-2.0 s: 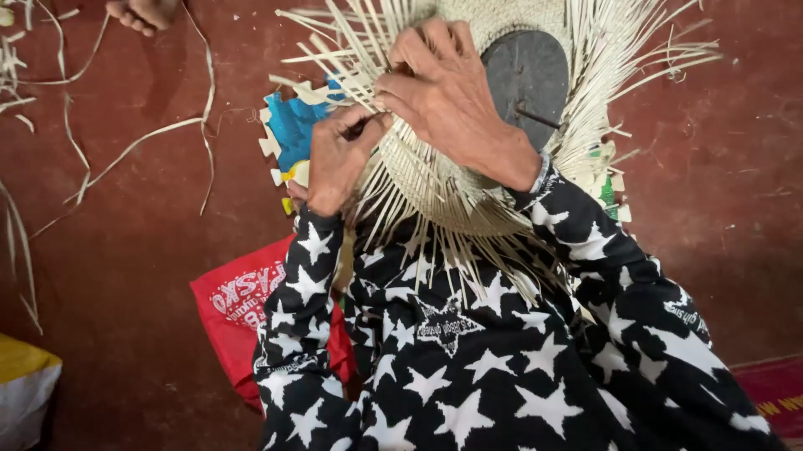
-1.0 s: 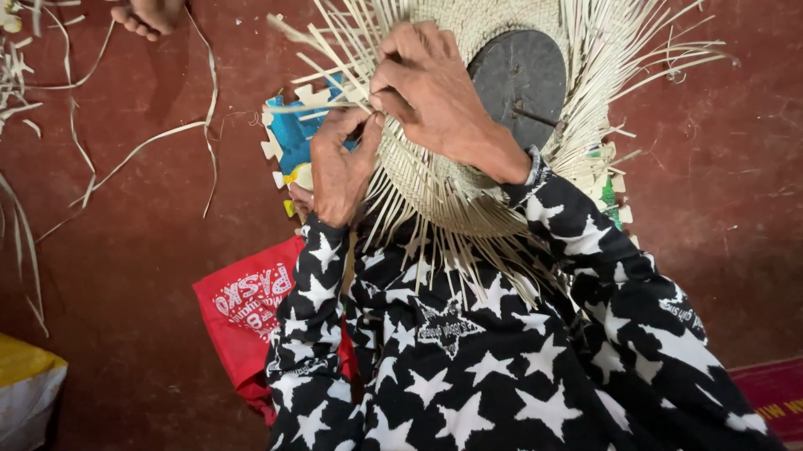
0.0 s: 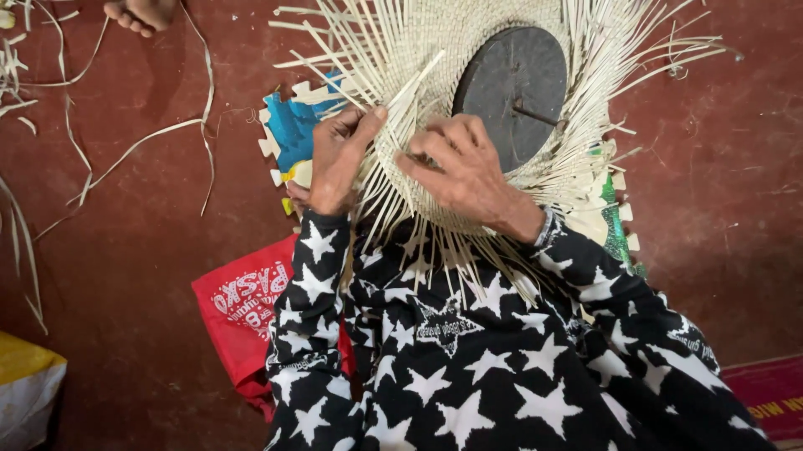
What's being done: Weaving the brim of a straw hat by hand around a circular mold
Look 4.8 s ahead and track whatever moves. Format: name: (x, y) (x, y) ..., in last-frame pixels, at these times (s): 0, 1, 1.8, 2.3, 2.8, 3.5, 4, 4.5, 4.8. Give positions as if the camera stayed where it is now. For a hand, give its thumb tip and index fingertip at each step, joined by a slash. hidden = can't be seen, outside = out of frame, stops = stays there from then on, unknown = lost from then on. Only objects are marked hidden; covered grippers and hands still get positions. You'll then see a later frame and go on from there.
left hand: (380, 113)/(372, 139) (383, 127)/(373, 124) (362, 127)/(356, 133) (358, 130)/(356, 129) (362, 134)/(362, 128) (361, 131)/(359, 131) (372, 136)/(375, 117) (365, 127)/(372, 126) (375, 133)/(375, 116)
right hand: (403, 158)/(403, 160) (383, 118)/(389, 113) (393, 152)/(398, 147) (372, 125)/(377, 123) (385, 96)/(391, 107) (381, 106)/(375, 106) (373, 94)/(373, 104) (400, 144)/(381, 134) (366, 88)/(365, 90)

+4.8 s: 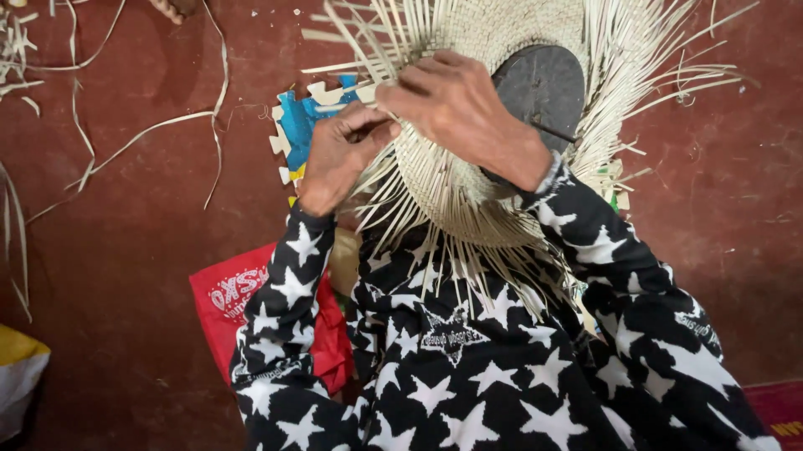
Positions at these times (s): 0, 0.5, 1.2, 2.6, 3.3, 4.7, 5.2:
partly woven straw hat on a dark round mold: (511, 96) (505, 97) (509, 92) (514, 105) (516, 100) (537, 73) (512, 65)
left hand: (398, 135)/(399, 118) (388, 115)/(391, 114) (397, 121)/(396, 117) (414, 107)/(418, 126) (410, 112)/(418, 107) (430, 139)/(440, 162) (417, 135)/(411, 159)
right hand: (394, 90)/(394, 92) (417, 127)/(407, 122) (387, 101)/(399, 87) (536, 129)/(561, 90) (564, 121)/(542, 115) (582, 93)/(559, 92) (614, 102)/(606, 86)

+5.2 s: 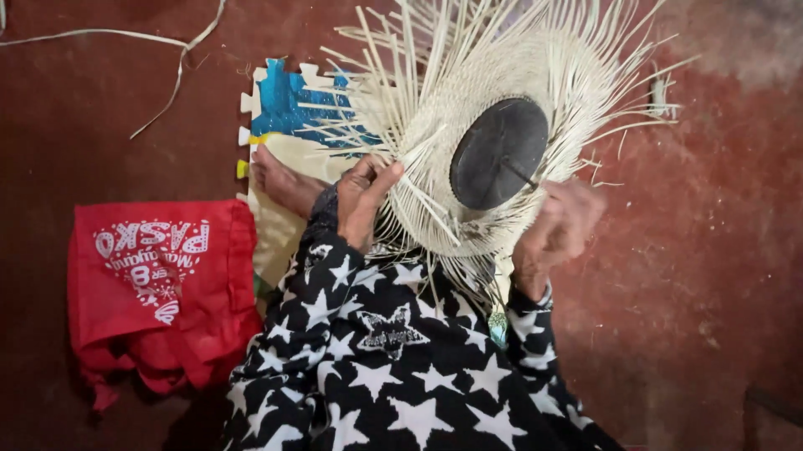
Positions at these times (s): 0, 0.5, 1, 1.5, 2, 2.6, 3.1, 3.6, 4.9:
left hand: (400, 165)/(384, 183) (400, 175)/(385, 179) (402, 179)/(387, 178) (396, 191)/(381, 194) (378, 197)/(380, 195) (377, 196)/(381, 193) (379, 189)/(379, 188) (382, 189)/(386, 187) (380, 178)/(386, 191)
right hand: (552, 194)/(547, 181) (409, 174)/(396, 165) (413, 181)/(411, 180) (351, 256)/(348, 247) (472, 176)/(468, 168) (395, 203)/(399, 201) (418, 147)/(428, 138) (395, 178)/(383, 169) (401, 185)/(400, 187)

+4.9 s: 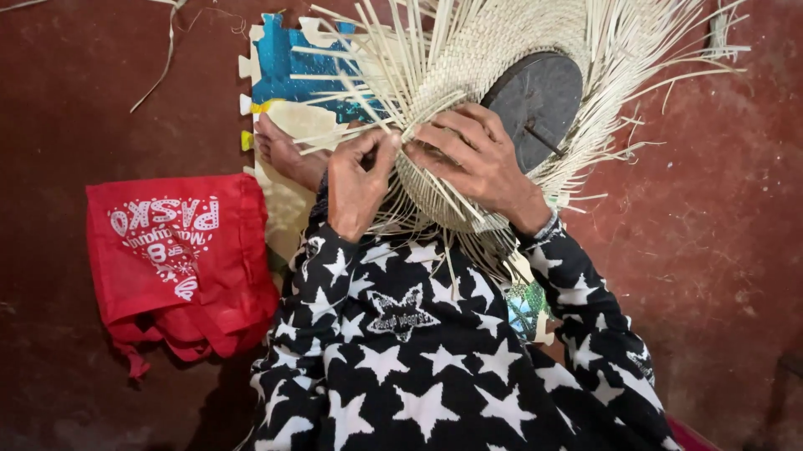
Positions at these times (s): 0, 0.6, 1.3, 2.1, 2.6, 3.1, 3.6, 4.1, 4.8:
left hand: (392, 136)/(400, 151) (406, 153)/(404, 157) (407, 143)/(401, 129) (401, 137)/(397, 152) (409, 138)/(400, 138) (402, 141)/(386, 149) (384, 143)/(390, 142) (388, 149)/(394, 141) (393, 144)/(391, 148)
right hand: (416, 143)/(416, 146) (400, 125)/(392, 119) (409, 129)/(416, 107) (423, 140)/(408, 131) (420, 133)/(409, 130) (419, 167)/(417, 154) (397, 169)/(415, 158) (417, 137)/(417, 135) (422, 123)/(421, 116)

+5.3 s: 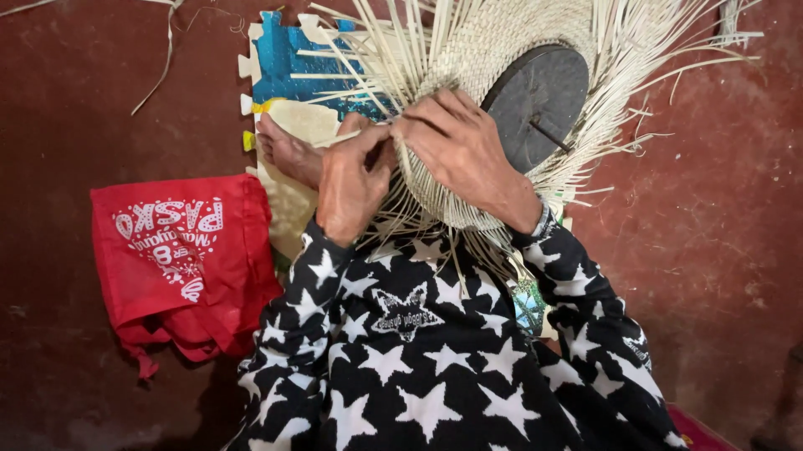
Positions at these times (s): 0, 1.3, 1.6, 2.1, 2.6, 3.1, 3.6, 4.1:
left hand: (392, 148)/(400, 139) (396, 144)/(391, 133) (396, 146)/(404, 132) (396, 134)/(400, 149) (402, 140)/(407, 130) (402, 120)/(392, 157) (409, 132)/(402, 145) (411, 132)/(402, 131)
right hand: (402, 128)/(399, 130) (403, 125)/(405, 106) (395, 121)/(403, 119) (409, 137)/(423, 141) (401, 108)/(401, 89) (427, 153)/(422, 157) (422, 132)/(401, 127) (423, 131)/(405, 120)

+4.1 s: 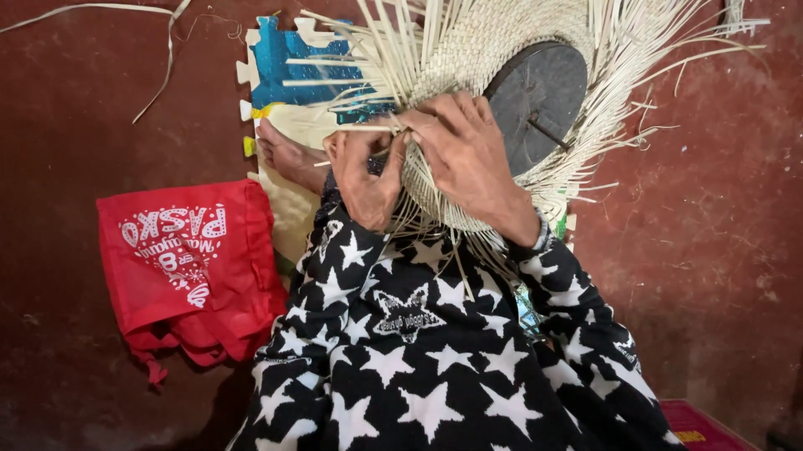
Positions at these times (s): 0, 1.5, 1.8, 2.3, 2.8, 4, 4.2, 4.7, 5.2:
left hand: (407, 132)/(398, 132) (378, 145)/(384, 140) (388, 146)/(390, 138) (390, 138)/(387, 142) (382, 147)/(393, 125) (392, 129)/(393, 137) (399, 139)/(392, 147) (394, 136)/(400, 137) (399, 127)/(389, 151)
right hand: (419, 131)/(400, 120) (405, 144)/(405, 141) (412, 126)/(413, 125) (419, 130)/(404, 117) (397, 124)/(405, 119) (410, 135)/(409, 136) (396, 116)/(395, 111) (398, 118)/(401, 102) (421, 148)/(426, 153)

